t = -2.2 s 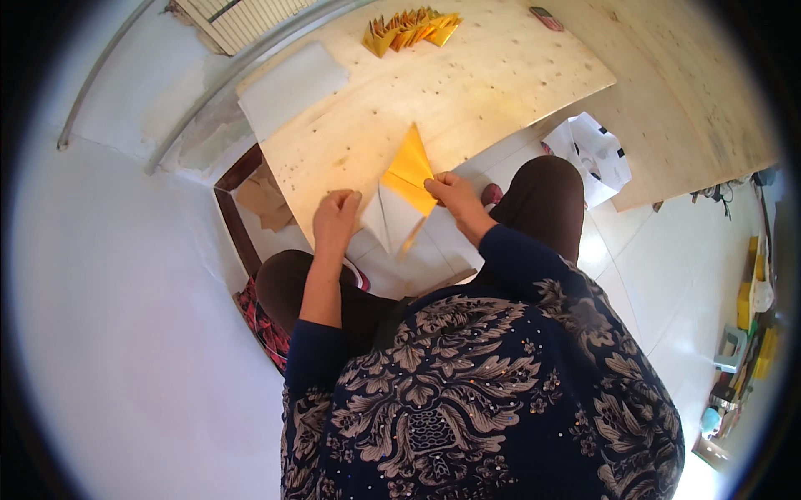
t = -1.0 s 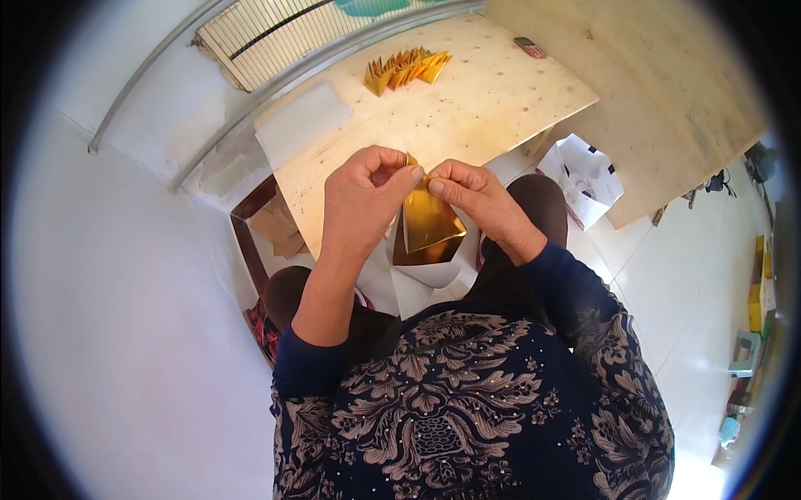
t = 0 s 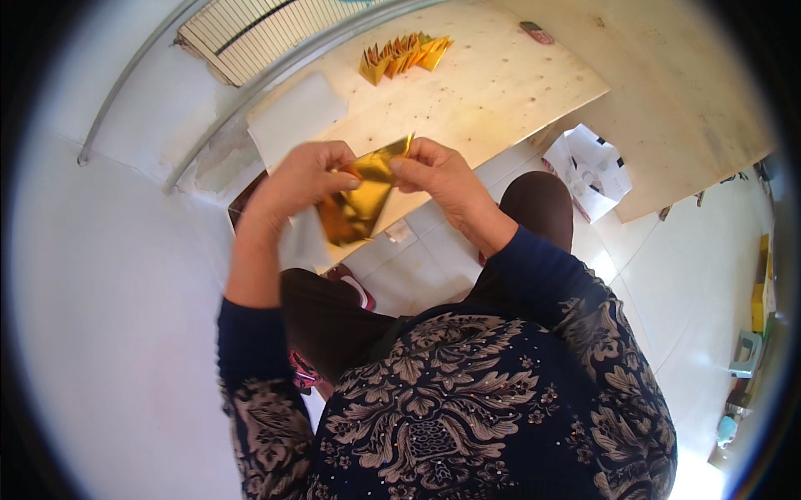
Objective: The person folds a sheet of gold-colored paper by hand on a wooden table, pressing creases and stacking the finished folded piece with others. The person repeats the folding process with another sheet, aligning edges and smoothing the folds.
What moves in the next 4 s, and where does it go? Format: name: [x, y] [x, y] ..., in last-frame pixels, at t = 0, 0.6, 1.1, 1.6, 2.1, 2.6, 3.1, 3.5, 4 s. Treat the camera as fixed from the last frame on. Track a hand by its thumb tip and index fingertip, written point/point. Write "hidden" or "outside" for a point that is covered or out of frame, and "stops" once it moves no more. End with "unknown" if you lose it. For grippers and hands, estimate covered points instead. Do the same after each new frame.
gold foil paper sheet: [350, 200] [363, 183] [358, 186] stops
left hand: [353, 186]/[349, 180] [359, 182]/[357, 164] [362, 216]/[363, 204] [381, 227]/[380, 213] [374, 198]/[364, 203] [371, 197]/[359, 201] [374, 191]/[363, 198] stops
right hand: [391, 161]/[391, 165] [429, 205]/[430, 203] [405, 200]/[398, 203] [405, 198]/[401, 203] [400, 186]/[398, 183] [403, 201]/[400, 192] [408, 215]/[402, 205] stops

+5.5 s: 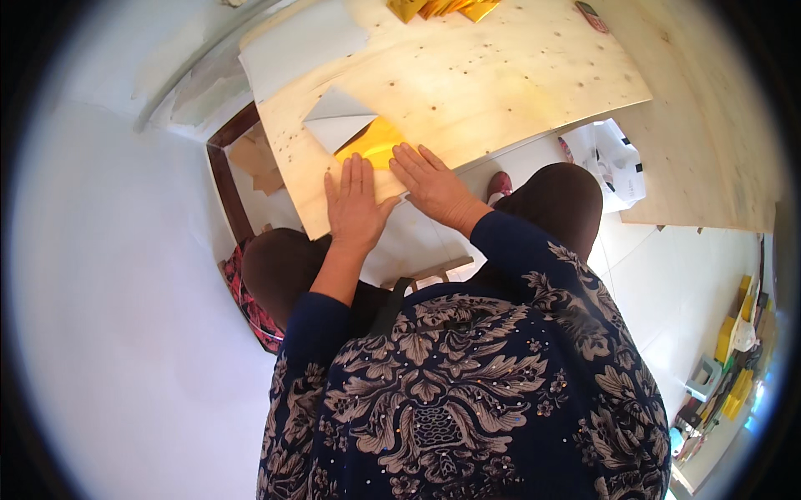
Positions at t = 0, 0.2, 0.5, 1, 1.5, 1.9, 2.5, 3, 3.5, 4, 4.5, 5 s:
gold foil paper sheet: [358, 131] [359, 134] [360, 132] [380, 158] [420, 183] [417, 213] [385, 129] [363, 123] [378, 134] stops
left hand: [398, 199]/[370, 161] [395, 202]/[364, 160] [388, 203]/[363, 158] [417, 219]/[393, 180] [426, 191]/[419, 166] [431, 177]/[417, 173] [331, 100]/[324, 97] [303, 112]/[299, 114] [395, 188]/[392, 141] [394, 144]/[388, 144] [400, 132]/[396, 131] [398, 130]/[393, 134]
right hand: [410, 193]/[393, 164] [432, 189]/[412, 163] [450, 195]/[437, 167] [448, 170]/[445, 175] [455, 176]/[458, 169] [471, 120]/[450, 133] [484, 123]/[441, 141] [434, 139]/[431, 132] [435, 142]/[433, 136] [437, 142]/[436, 128] [425, 140]/[423, 134] [426, 139]/[426, 132]

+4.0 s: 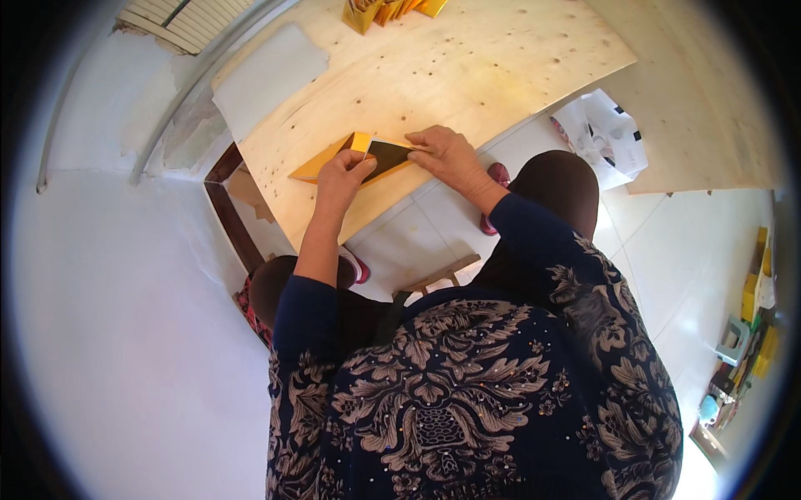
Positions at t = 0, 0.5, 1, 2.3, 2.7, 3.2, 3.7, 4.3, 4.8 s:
left hand: [372, 161]/[368, 161] [375, 149]/[372, 148] [373, 146]/[370, 151] stops
right hand: [415, 152]/[412, 137] [402, 152]/[400, 145] [402, 150]/[403, 143] [401, 149]/[406, 147] [437, 136]/[436, 126] [476, 140]/[487, 117] [439, 203]/[431, 178] [435, 187]/[420, 165] [442, 189]/[423, 162]

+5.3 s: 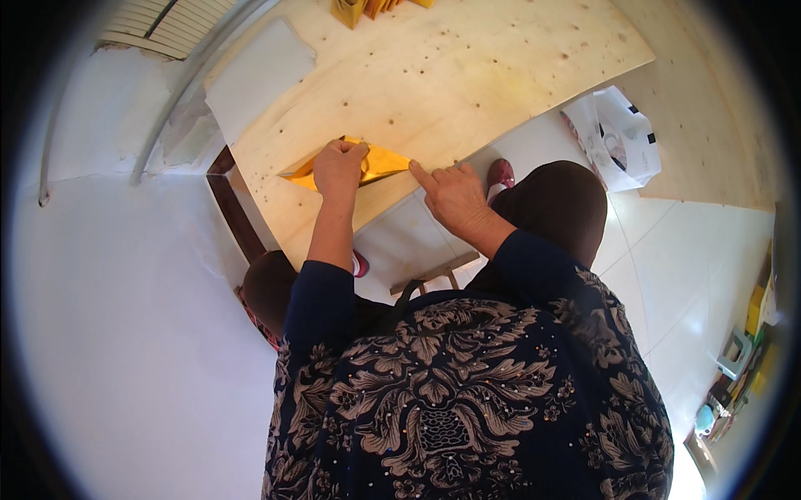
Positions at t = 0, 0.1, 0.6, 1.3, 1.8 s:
left hand: [364, 145]/[358, 155] [365, 144]/[355, 153] [369, 144]/[355, 151] [348, 188]/[334, 183] [389, 210]/[361, 179]
right hand: [433, 192]/[414, 165] [434, 193]/[415, 165] [376, 163]/[373, 157] [375, 160]/[365, 148] [375, 160]/[366, 147]

